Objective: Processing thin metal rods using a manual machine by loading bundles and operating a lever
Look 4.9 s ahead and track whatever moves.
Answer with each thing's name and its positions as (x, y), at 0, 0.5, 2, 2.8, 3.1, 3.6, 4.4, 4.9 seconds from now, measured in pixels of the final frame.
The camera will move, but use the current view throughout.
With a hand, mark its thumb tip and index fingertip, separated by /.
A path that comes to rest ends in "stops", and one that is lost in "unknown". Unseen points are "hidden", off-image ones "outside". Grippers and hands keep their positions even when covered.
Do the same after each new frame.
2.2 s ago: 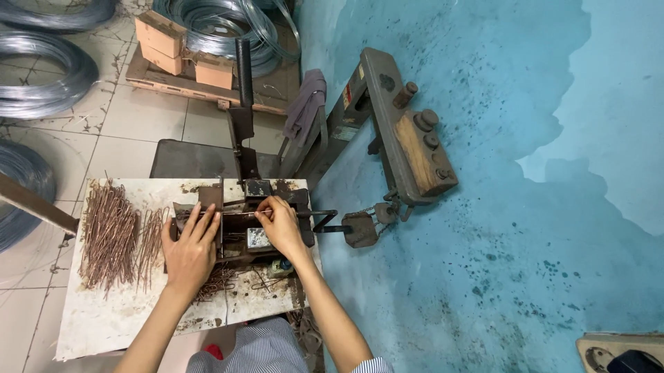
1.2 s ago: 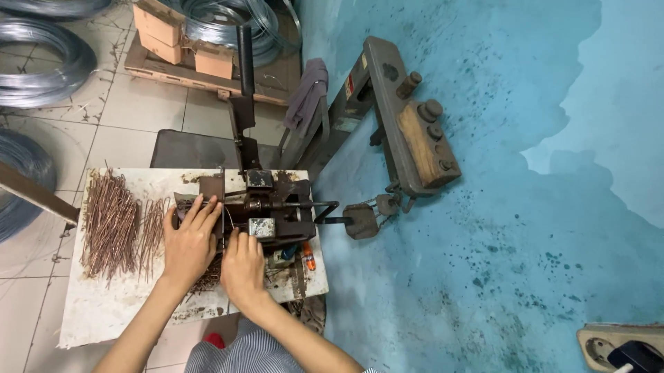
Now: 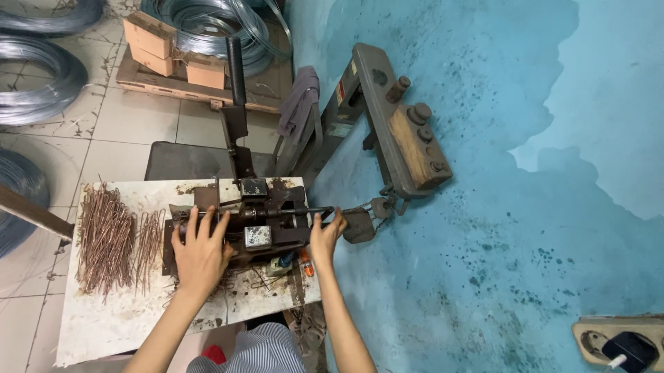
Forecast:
black clamp lever: (239, 105) (239, 105) (239, 105) (239, 105) (239, 105) (239, 105) (243, 111) (276, 222)
black hand crank with shaft: (326, 216) (323, 213) (319, 215) (321, 178) (310, 187) (318, 215) (310, 211) (309, 216)
left hand: (224, 245)/(227, 214) (224, 242)/(227, 215) (224, 241)/(220, 206) (222, 239)/(215, 208) (224, 238)/(216, 209) (229, 234)/(217, 208) (252, 137)/(222, 115) (310, 239)/(304, 246)
right hand: (316, 216)/(335, 209) (314, 203)/(326, 210) (315, 203)/(319, 208) (315, 201)/(315, 187) (313, 202)/(309, 201) (314, 198)/(315, 219) (298, 199)/(298, 198) (299, 199)/(300, 198)

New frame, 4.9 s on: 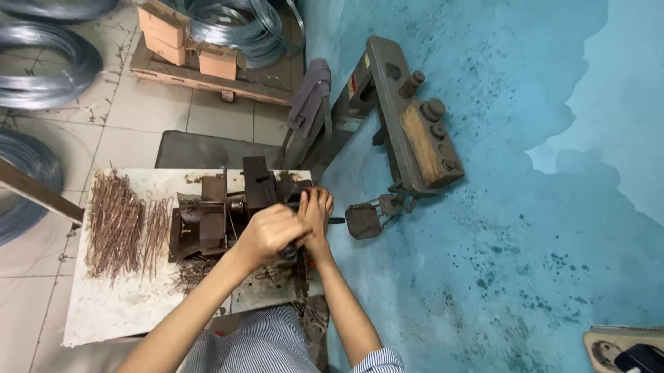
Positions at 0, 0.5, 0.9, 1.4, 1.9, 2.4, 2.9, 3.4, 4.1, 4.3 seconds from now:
black clamp lever: (280, 216) (270, 233) stops
black hand crank with shaft: (314, 210) (320, 211) (320, 214) (328, 234) (332, 179) (322, 210) (327, 234) (338, 184) (318, 213) (320, 224)
left hand: (314, 234)/(308, 241) (301, 281)/(288, 281) (324, 304)/(312, 274) (320, 285)/(300, 280) (317, 278)/(310, 267) (311, 275)/(298, 279) (314, 276)/(306, 273) (314, 280)/(303, 277) (312, 270)/(304, 272) (312, 271)/(302, 276)
right hand: (305, 192)/(306, 192) (317, 193)/(312, 191) (321, 233)/(324, 217) (348, 256)/(352, 254) (349, 157)/(369, 132) (318, 229)/(322, 210) (345, 257)/(348, 260) (362, 169)/(381, 153) (320, 228)/(324, 222) (324, 248)/(329, 244)

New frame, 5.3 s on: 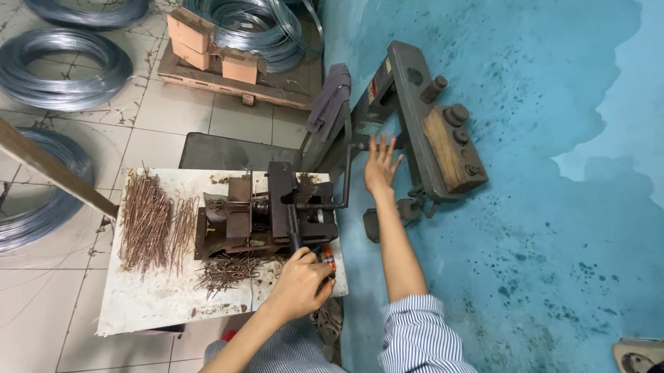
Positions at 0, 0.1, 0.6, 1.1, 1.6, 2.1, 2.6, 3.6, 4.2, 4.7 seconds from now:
black hand crank with shaft: (348, 176) (343, 180) (342, 204) (347, 237) (361, 193) (344, 185) (344, 234) (343, 183) (341, 220) (345, 218)
left hand: (334, 282)/(325, 280) (333, 279)/(322, 283) (332, 277)/(322, 286) (333, 278)/(324, 280) (332, 282)/(328, 276) (334, 278)/(325, 281) (331, 275)/(328, 276) (335, 282)/(330, 279) (335, 281)/(330, 280) (270, 223)/(242, 196)
right hand: (370, 164)/(374, 135) (365, 177)/(362, 147) (348, 218)/(343, 188) (357, 268)/(358, 263) (388, 187)/(398, 175) (357, 186)/(354, 151) (353, 264)/(352, 258) (349, 169)/(356, 146) (334, 242)/(340, 230) (291, 275)/(301, 265)

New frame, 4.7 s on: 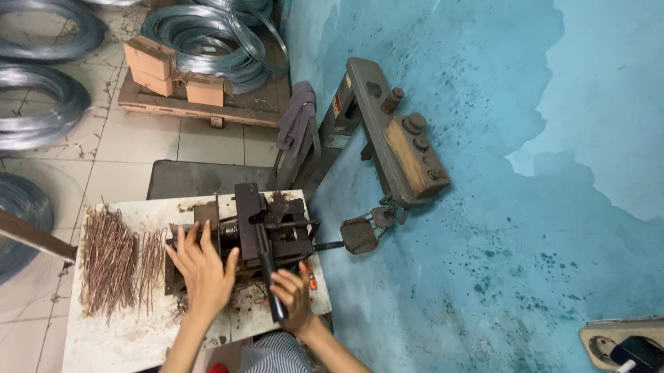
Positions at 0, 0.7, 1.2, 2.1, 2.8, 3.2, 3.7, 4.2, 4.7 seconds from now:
black clamp lever: (266, 254) (235, 118) stops
black hand crank with shaft: (313, 234) (313, 234) (313, 234) (318, 234) (319, 232) (320, 232) (325, 228) stops
left hand: (236, 247)/(205, 221) (228, 245)/(216, 222) (227, 245)/(213, 222) (226, 250)/(216, 225) (225, 251)/(215, 223) (224, 251)/(217, 224) (223, 250)/(215, 223) (226, 243)/(225, 223) (236, 234)/(233, 236)
right hand: (264, 297)/(273, 285) (225, 111)/(245, 94) (301, 173)/(301, 170) (313, 212)/(313, 223) (316, 209)/(314, 221) (318, 209)/(314, 222) (326, 209)/(317, 220) (337, 208)/(325, 214) (325, 209)/(331, 208)

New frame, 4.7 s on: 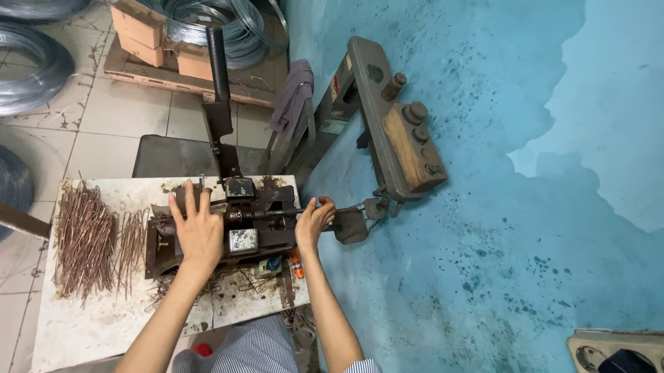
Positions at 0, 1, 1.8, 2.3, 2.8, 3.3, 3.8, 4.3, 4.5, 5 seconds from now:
thin copper rod: hidden hidden hidden hidden (115, 225) (127, 194) (221, 200) (219, 210) stops
left hand: (218, 223)/(215, 225) (179, 251)/(156, 234) (147, 244)/(129, 256) (144, 240)/(144, 249) (128, 223)/(125, 223) (142, 215)/(137, 208) (188, 215)/(181, 207) (170, 223)/(166, 213) (175, 229)/(168, 213) (178, 237)/(172, 215)
right hand: (315, 201)/(321, 200) (266, 209)/(265, 209) (142, 284)/(143, 269) (151, 282)/(146, 273) (147, 293)/(136, 284) (151, 269)/(160, 230) (258, 219)/(249, 213) (270, 203)/(263, 203) (266, 202)/(261, 202) (246, 213)/(243, 209)

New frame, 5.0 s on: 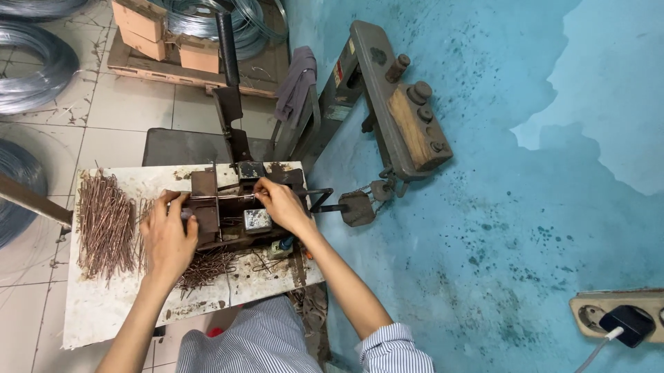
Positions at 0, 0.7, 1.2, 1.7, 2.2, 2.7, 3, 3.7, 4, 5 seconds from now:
thin copper rod: (230, 197) (224, 205) (218, 215) hidden hidden hidden hidden hidden hidden (219, 213)
left hand: (191, 221)/(186, 200) (204, 233)/(210, 199) (212, 216)/(208, 197) (218, 234)/(218, 198) (220, 229)/(222, 200) (220, 233)/(221, 201) (221, 231)/(221, 201) (221, 230)/(222, 196) (221, 230)/(220, 192) (223, 231)/(213, 191)
right hand: (256, 197)/(253, 194) (238, 227)/(235, 219) (213, 261)/(215, 233) (296, 207)/(305, 198) (316, 186)/(322, 191) (320, 187)/(324, 192) (320, 188)/(325, 193) (321, 189)/(321, 194) (320, 188)/(320, 193) (312, 189)/(316, 200)

